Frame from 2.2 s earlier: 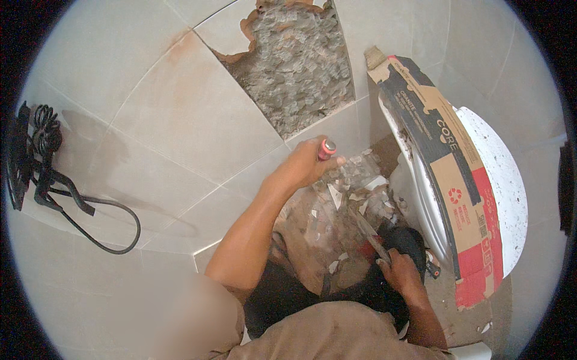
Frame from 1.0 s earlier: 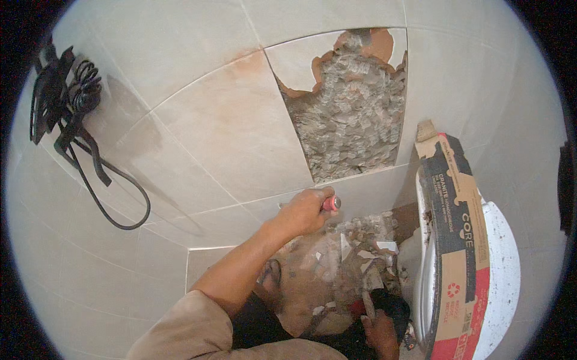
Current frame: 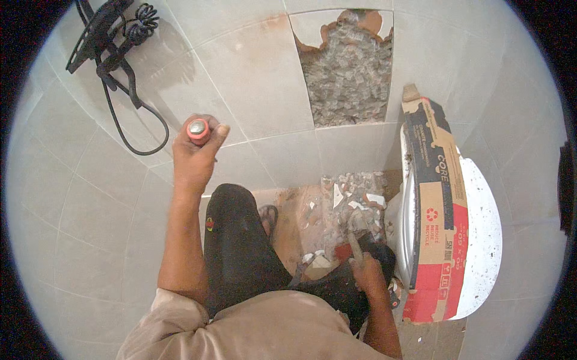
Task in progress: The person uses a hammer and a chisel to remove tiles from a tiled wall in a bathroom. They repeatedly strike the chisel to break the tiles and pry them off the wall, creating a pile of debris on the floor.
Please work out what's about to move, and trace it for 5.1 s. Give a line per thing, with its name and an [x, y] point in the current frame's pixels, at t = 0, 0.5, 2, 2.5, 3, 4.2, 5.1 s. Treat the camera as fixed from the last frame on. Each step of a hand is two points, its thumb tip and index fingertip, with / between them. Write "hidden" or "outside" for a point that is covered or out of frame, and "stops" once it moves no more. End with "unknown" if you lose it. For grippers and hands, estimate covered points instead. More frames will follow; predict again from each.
chisel with red handle: [198, 132] [319, 133] [386, 46] [383, 44] [380, 42] [384, 63] [382, 45]
hatchet-style hammer with wooden handle: [355, 247] [361, 246] [401, 90] [412, 94] [438, 101] [453, 135] [486, 175]
left hand: [229, 128]/[220, 124] [338, 139]/[324, 128] [387, 52]/[387, 46] [382, 50]/[383, 43] [383, 48]/[384, 41] [382, 66]/[384, 59] [384, 50]/[383, 44]
right hand: [353, 262]/[363, 259] [356, 261]/[368, 258] [400, 106]/[400, 111] [413, 102]/[406, 105] [432, 106]/[421, 110] [441, 135]/[425, 137] [465, 140]/[452, 126]

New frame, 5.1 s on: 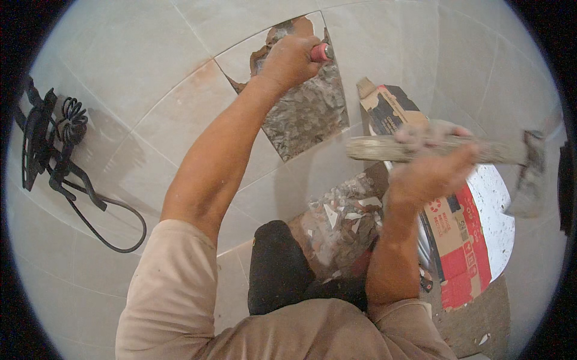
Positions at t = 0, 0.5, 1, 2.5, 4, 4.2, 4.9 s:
chisel with red handle: [316, 53] [316, 53] [314, 57] [317, 54] [313, 76] [318, 94] [271, 164]
hatchet-style hammer with wooden handle: [473, 150] [374, 100] [357, 102] [359, 101] [379, 146] [388, 160] [402, 220]
left hand: [320, 58]/[316, 52] [319, 61]/[315, 54] [317, 60]/[311, 55] [316, 61]/[314, 54] [313, 87]/[311, 82] [323, 101]/[318, 96] [289, 164]/[278, 168]
right hand: [441, 125]/[422, 114] [372, 117]/[370, 121] [365, 110]/[364, 114] [365, 104]/[358, 118] [368, 160]/[362, 165] [376, 173]/[369, 181] [386, 236]/[386, 234]

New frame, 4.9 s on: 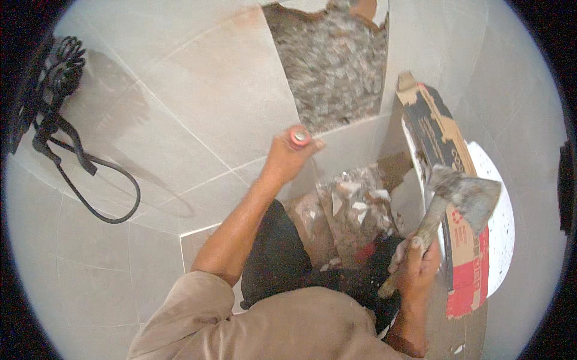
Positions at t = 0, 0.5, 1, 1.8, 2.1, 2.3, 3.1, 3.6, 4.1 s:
chisel with red handle: [298, 139] [367, 133] [404, 86] [398, 39] [400, 34] [396, 22] [384, 10] [385, 7] [390, 10]
hatchet-style hammer with wooden handle: [430, 225] [377, 250] [365, 255] [379, 229] [420, 200] [504, 198] [451, 89] [515, 139] [531, 185]
left hand: [320, 142]/[306, 144] [380, 142]/[373, 124] [402, 91]/[405, 76] [397, 43]/[395, 33] [398, 39]/[395, 30] [397, 30]/[394, 22] [402, 19]/[387, 12] [397, 19]/[393, 10] [401, 19]/[397, 10]
right hand: [414, 239]/[411, 235] [374, 269]/[385, 264] [364, 270]/[374, 267] [371, 251]/[378, 244] [412, 218]/[415, 201] [488, 216]/[485, 173] [439, 102]/[431, 102] [456, 108]/[453, 107] [522, 158]/[507, 136]

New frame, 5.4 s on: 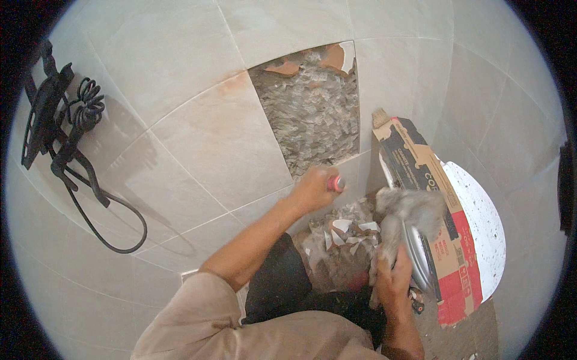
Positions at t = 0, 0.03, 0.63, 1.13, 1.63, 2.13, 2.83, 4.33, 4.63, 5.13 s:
chisel with red handle: [333, 184] [327, 189] [365, 80] [348, 68] [357, 57] [345, 56] [352, 48] [350, 25] [361, 126] [281, 244]
hatchet-style hammer with wooden handle: [391, 236] [384, 246] [398, 219] [404, 210] [430, 124] [384, 100] [423, 109] [439, 180] [439, 197] [360, 295]
left hand: [339, 187]/[332, 182] [336, 195]/[329, 189] [374, 82]/[367, 74] [370, 72]/[354, 65] [364, 60]/[353, 57] [352, 56]/[343, 53] [361, 51]/[351, 47] [352, 28]/[342, 30] [361, 125]/[355, 118] [284, 243]/[281, 243]
right hand: [382, 251]/[385, 245] [376, 257]/[380, 252] [382, 239]/[385, 230] [392, 224]/[393, 214] [408, 141]/[404, 133] [380, 119]/[384, 122] [401, 121]/[409, 115] [422, 191]/[414, 191] [421, 209]/[413, 205] [359, 310]/[370, 304]

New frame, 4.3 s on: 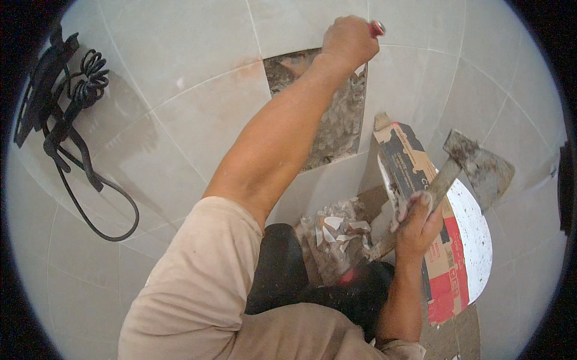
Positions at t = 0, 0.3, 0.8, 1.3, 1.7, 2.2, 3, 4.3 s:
chisel with red handle: [370, 31] [370, 129] [275, 238] [261, 270] [263, 262] [267, 260] [281, 243] [289, 228]
hatchet-style hammer with wooden handle: [439, 187] [437, 203] [352, 292] [344, 290] [341, 288] [343, 288] [345, 284] [354, 286]
left hand: [371, 35]/[361, 35] [370, 128]/[365, 121] [278, 237]/[276, 237] [267, 265]/[265, 260] [268, 260]/[266, 254] [275, 256]/[272, 252] [286, 242]/[285, 238] [292, 230]/[289, 225]
right hand: [423, 196]/[414, 196] [421, 212]/[412, 208] [350, 307]/[361, 301] [342, 302]/[349, 303] [339, 300]/[347, 299] [340, 299]/[351, 298] [342, 294]/[350, 297] [347, 296]/[353, 299]

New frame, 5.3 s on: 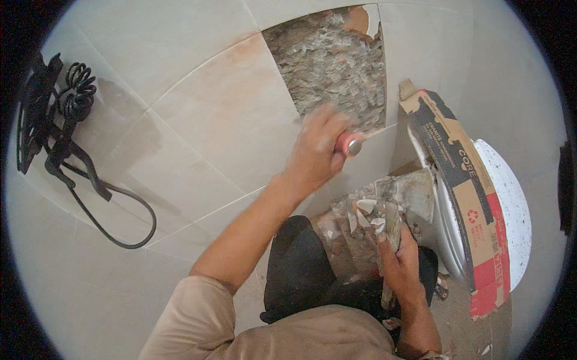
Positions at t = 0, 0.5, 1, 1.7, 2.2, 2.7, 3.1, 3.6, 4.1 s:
chisel with red handle: [345, 143] [336, 56] [334, 42] [331, 35] [325, 34] [327, 29] [354, 68] [329, 62] [325, 64]
hatchet-style hammer with wooden handle: [393, 227] [384, 230] [394, 214] [378, 89] [412, 95] [472, 130] [456, 155] [422, 190] [413, 188]
left hand: [350, 141]/[352, 124] [353, 61]/[351, 46] [351, 43]/[341, 31] [347, 29]/[333, 25] [339, 29]/[325, 25] [340, 24]/[326, 21] [381, 81]/[376, 74] [364, 70]/[343, 63] [352, 72]/[355, 61]
right hand: [379, 238]/[386, 227] [371, 240]/[375, 226] [380, 227]/[384, 213] [393, 109]/[376, 108] [394, 111]/[389, 105] [442, 129]/[414, 118] [443, 160]/[414, 159] [406, 203]/[397, 197] [398, 199]/[384, 198]

